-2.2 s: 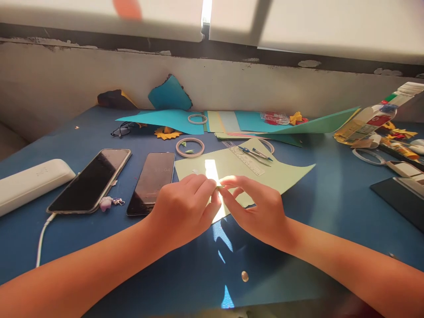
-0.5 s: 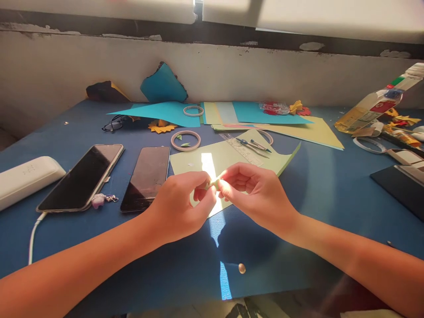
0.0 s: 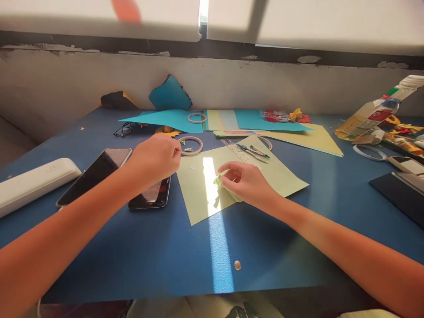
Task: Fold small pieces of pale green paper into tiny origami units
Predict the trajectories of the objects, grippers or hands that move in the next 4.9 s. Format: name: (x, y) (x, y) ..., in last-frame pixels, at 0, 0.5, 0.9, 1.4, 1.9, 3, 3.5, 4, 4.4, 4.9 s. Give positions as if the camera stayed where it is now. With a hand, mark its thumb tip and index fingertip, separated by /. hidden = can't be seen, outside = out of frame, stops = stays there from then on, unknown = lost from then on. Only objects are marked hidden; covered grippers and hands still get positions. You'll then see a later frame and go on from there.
thin pinkish tape roll: (190, 146) (198, 145) (215, 150) (216, 152) hidden (187, 119) (185, 146) stops
left hand: (179, 152)/(180, 158) (202, 153)/(201, 147) (212, 160)/(212, 165) (213, 162)/(215, 167) unknown
right hand: (224, 179)/(219, 177) (226, 178)/(219, 179) (226, 170)/(221, 173) (224, 173)/(222, 176) (229, 161)/(219, 156) (227, 162)/(221, 162) (223, 164)/(215, 165) (219, 177)/(212, 181) (217, 181)/(218, 191) (210, 193)/(213, 203)

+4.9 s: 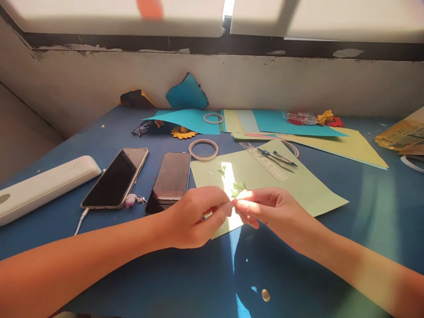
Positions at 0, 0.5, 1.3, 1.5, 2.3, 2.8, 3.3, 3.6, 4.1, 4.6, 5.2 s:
left hand: (229, 207)/(227, 221) (227, 209)/(232, 222) (229, 213)/(238, 222) (226, 216)/(233, 225) (224, 219)/(231, 229) (222, 221)/(227, 235) (222, 209)/(228, 219) (218, 197)/(222, 208) (233, 180)/(228, 185) (233, 184)/(233, 187) (199, 156)/(202, 161)
right hand: (237, 206)/(240, 219) (238, 209)/(232, 213) (238, 209)/(233, 215) (238, 209)/(234, 215) (238, 212)/(236, 221) (242, 214)/(245, 224) (256, 172)/(253, 161) (245, 186)/(238, 163) (242, 185)/(235, 165) (241, 187)/(234, 164) (246, 179)/(244, 156)

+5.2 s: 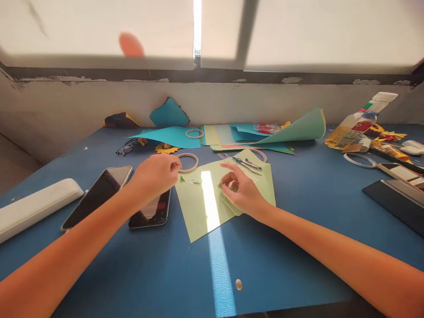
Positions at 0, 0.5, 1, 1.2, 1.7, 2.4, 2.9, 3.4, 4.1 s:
small folded pale green paper piece: (195, 182) (195, 182) (197, 179) (198, 177) (206, 186) (209, 186) (204, 187) (207, 190) (210, 197)
right hand: (223, 187)/(219, 167) (223, 187)/(219, 168) (223, 186)/(219, 168) (223, 186)/(219, 168) (222, 186)/(221, 167) (222, 191)/(216, 173) (221, 196)/(213, 199) (220, 197)/(218, 194) (228, 205)/(224, 205)

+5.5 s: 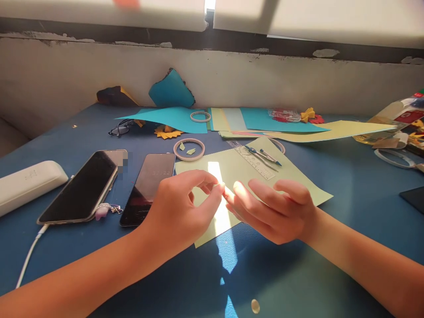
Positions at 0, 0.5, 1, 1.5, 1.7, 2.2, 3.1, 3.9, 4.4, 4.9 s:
small folded pale green paper piece: (221, 185) (214, 180) (210, 177) (211, 176) (213, 177) hidden hidden hidden hidden (225, 192)
left hand: (218, 188)/(220, 190) (211, 181)/(213, 185) (211, 177)/(212, 182) (212, 176)/(212, 183) (211, 177)/(211, 184) (216, 182)/(218, 188) (218, 182)/(220, 192) (215, 182)/(215, 187) (215, 178)/(214, 185) (218, 192)/(222, 196)
right hand: (230, 203)/(235, 198) (232, 196)/(224, 190) (235, 193)/(220, 185) (234, 192)/(222, 186) (236, 193)/(227, 190) (233, 199)/(223, 193) (230, 201)/(224, 193) (235, 195)/(225, 191) (236, 193)/(225, 187) (232, 200)/(231, 206)

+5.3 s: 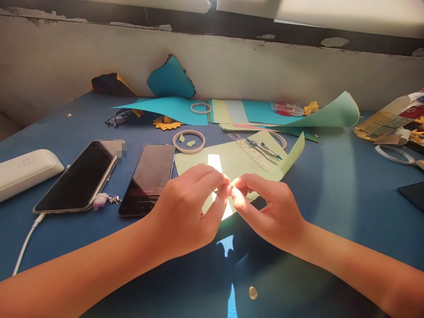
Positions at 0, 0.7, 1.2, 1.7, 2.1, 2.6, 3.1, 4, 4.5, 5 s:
pale green origami unit: hidden (238, 186) (252, 191) (235, 190) (232, 186) hidden hidden hidden hidden hidden
left hand: (222, 190)/(228, 190) (214, 185)/(215, 193) (217, 192)/(214, 200) (222, 194)/(222, 202) (216, 191)/(218, 197) (213, 187)/(209, 198) (211, 186)/(211, 196) (217, 188)/(216, 193) (216, 187)/(218, 193) (219, 190)/(218, 196)
right hand: (238, 192)/(235, 201) (248, 172)/(240, 181) (261, 190)/(247, 185) (238, 186)/(235, 189) (234, 185)/(234, 182) (234, 187)/(229, 182) (231, 190)/(227, 182) (236, 189)/(232, 182) (242, 187)/(235, 176) (234, 190)/(228, 182)

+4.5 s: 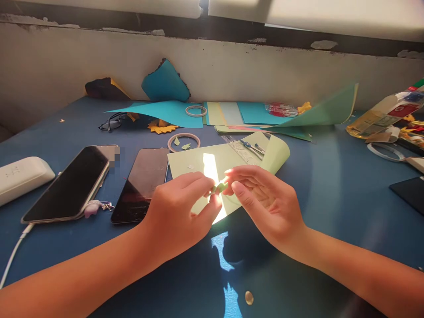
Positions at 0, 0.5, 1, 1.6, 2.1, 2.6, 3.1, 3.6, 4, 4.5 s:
left hand: (209, 192)/(212, 198) (213, 195)/(212, 200) (212, 195)/(209, 206) (216, 196)/(213, 203) (214, 195)/(213, 199) (213, 196)/(213, 197) (221, 201)/(216, 202) (213, 192)/(212, 202) (211, 195)/(213, 204) (218, 203)/(218, 202)
right hand: (235, 191)/(228, 180) (227, 194)/(221, 186) (232, 194)/(221, 194) (224, 190)/(223, 188) (226, 192)/(222, 185) (225, 195)/(223, 190) (233, 193)/(229, 195) (230, 190)/(226, 189) (231, 191)/(226, 191) (235, 190)/(231, 195)

